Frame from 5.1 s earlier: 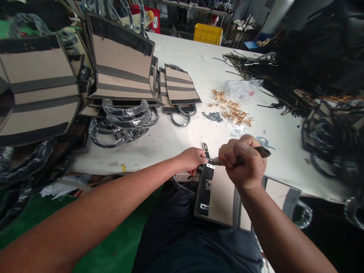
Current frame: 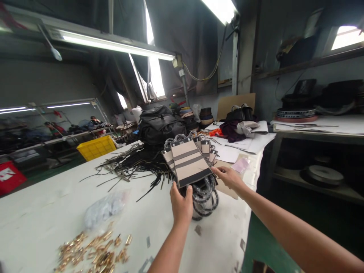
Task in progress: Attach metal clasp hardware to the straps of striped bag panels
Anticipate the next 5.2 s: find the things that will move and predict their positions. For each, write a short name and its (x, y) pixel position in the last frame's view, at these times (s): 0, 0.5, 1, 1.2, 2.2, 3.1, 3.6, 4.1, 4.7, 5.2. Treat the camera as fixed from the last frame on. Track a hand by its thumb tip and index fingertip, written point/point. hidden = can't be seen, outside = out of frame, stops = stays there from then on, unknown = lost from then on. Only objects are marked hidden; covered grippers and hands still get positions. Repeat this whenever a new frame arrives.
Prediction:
striped bag panel with clasp hardware: (188, 162) (188, 177) stops
stack of striped bag panels with wrapped handles: (193, 173) (189, 206) stops
left hand: (188, 187)/(175, 181) outside unknown

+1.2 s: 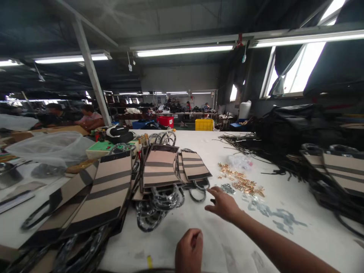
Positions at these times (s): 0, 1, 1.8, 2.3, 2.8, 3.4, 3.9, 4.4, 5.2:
striped bag panel with black front and gold clasps: (195, 165) (191, 166) (225, 253) (236, 243) outside outside outside outside outside
hand tool with wrapped handle: hidden (212, 186) (283, 230) outside outside hidden hidden hidden hidden
left hand: (201, 233)/(203, 235) (202, 244)/(202, 234) (213, 210)/(212, 207) (250, 229)/(245, 216) (220, 248)/(215, 228) (257, 264)/(256, 240) (250, 257)/(254, 242) outside/(264, 253) outside/(257, 252)
right hand: (208, 209)/(207, 192) (201, 165)/(205, 168) unknown

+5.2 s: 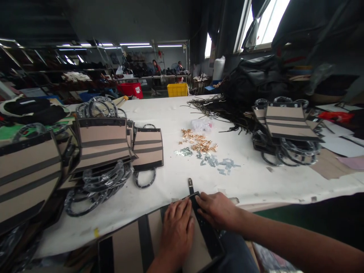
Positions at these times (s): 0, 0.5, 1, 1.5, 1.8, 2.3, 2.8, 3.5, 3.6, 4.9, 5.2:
striped bag panel with black front and gold clasps: (159, 243) (158, 252) (161, 252) (161, 252) (161, 253) (161, 253) (159, 255) (157, 241) (157, 239) (157, 243) (159, 243)
hand tool with wrapped handle: hidden (225, 168) (226, 168) (219, 170) (198, 197) (197, 194) (198, 195) (212, 157) (211, 158) (213, 154) (207, 156)
small rectangular metal backing plate: hidden hidden hidden (213, 175) (192, 205) (192, 204) (193, 203) stops
left hand: (188, 218)/(192, 202) (191, 221)/(192, 203) (193, 223)/(193, 205) (194, 224)/(194, 206) (194, 223)/(192, 204) (193, 222)/(192, 204) (192, 214)/(194, 204) (188, 205)/(192, 203) stops
right hand: (200, 210)/(195, 200) (221, 173)/(220, 169) (223, 171)/(223, 170) (214, 175)/(214, 175) (196, 204)/(193, 205) (194, 202)/(192, 203) (196, 201)/(195, 201) (210, 161)/(210, 158) (210, 162)/(209, 160) (212, 161)/(210, 157) (206, 163)/(204, 161)

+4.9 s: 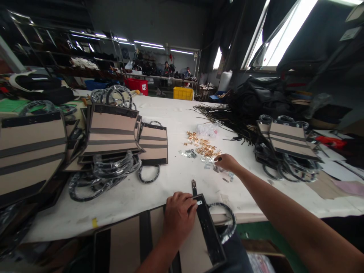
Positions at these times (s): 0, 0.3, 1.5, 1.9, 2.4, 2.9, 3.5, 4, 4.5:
striped bag panel with black front and gold clasps: (159, 240) (161, 241) (162, 249) (162, 249) (162, 250) (162, 248) (163, 247) (164, 252) (167, 253)
hand tool with wrapped handle: (218, 159) (212, 160) (208, 215) (206, 215) (209, 216) (216, 195) (210, 188) (210, 189) (197, 201)
small square metal backing plate: hidden (207, 165) (209, 227) stops
left hand: (194, 205)/(198, 204) (194, 205)/(198, 204) (198, 208)/(199, 206) (197, 208)/(199, 206) (198, 208)/(199, 207) (198, 205)/(199, 206) (197, 205)/(199, 204) (195, 205)/(193, 205) (194, 204)/(188, 205)
right hand: (217, 165)/(215, 162) (211, 166)/(209, 165) (210, 224)/(205, 229) (208, 221)/(204, 226) (206, 218)/(205, 219) (218, 173)/(223, 185) (202, 181)/(207, 194) (202, 180)/(208, 195) (184, 202)/(195, 214)

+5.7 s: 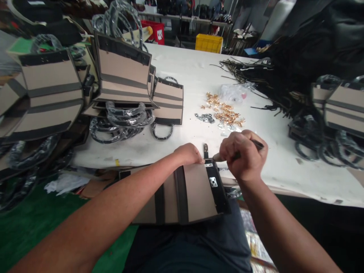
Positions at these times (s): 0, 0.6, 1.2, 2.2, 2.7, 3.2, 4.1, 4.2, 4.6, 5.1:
striped bag panel with black front and gold clasps: (175, 194) (175, 194) (174, 190) (172, 188) (171, 190) (172, 189) (156, 212) (152, 252) (172, 271) (192, 259)
hand tool with wrapped handle: (239, 151) (223, 152) (225, 150) (223, 173) (206, 186) (226, 174) (250, 196) (264, 196) (283, 210) hidden
left hand: (204, 165)/(199, 164) (217, 235)/(217, 191) (211, 215)/(217, 186) (208, 213)/(216, 186) (208, 210)/(216, 186) (206, 216)/(216, 188) (92, 201)/(117, 158) unknown
right hand: (225, 140)/(229, 156) (214, 144)/(218, 157) (215, 142)/(221, 156) (215, 163)/(220, 177) (193, 182)/(205, 192) (224, 164)/(229, 180) (233, 204)/(222, 167) (248, 213)/(227, 157) (247, 217)/(256, 156) (299, 179)/(261, 195)

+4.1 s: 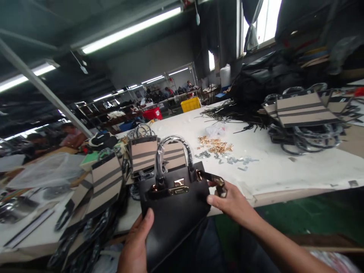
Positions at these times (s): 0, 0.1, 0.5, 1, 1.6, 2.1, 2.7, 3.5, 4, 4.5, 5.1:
striped bag panel with black front and gold clasps: (176, 212) (175, 218) (184, 226) (190, 218) (190, 216) (226, 210) (218, 208) (215, 205) (215, 205) (214, 207) (213, 204)
hand tool with wrapped handle: (221, 191) (216, 185) (222, 188) hidden hidden hidden (252, 214) (251, 219) (234, 254) (217, 177) (203, 175)
right hand: (207, 195)/(206, 181) (202, 191)/(200, 175) (202, 192)/(206, 169) (218, 172)/(222, 187) (214, 180)/(220, 194) (247, 175)/(251, 187) (231, 186)/(240, 198) (239, 195)/(243, 207) (240, 268)/(222, 243) (216, 175)/(213, 171) (200, 174)/(200, 168)

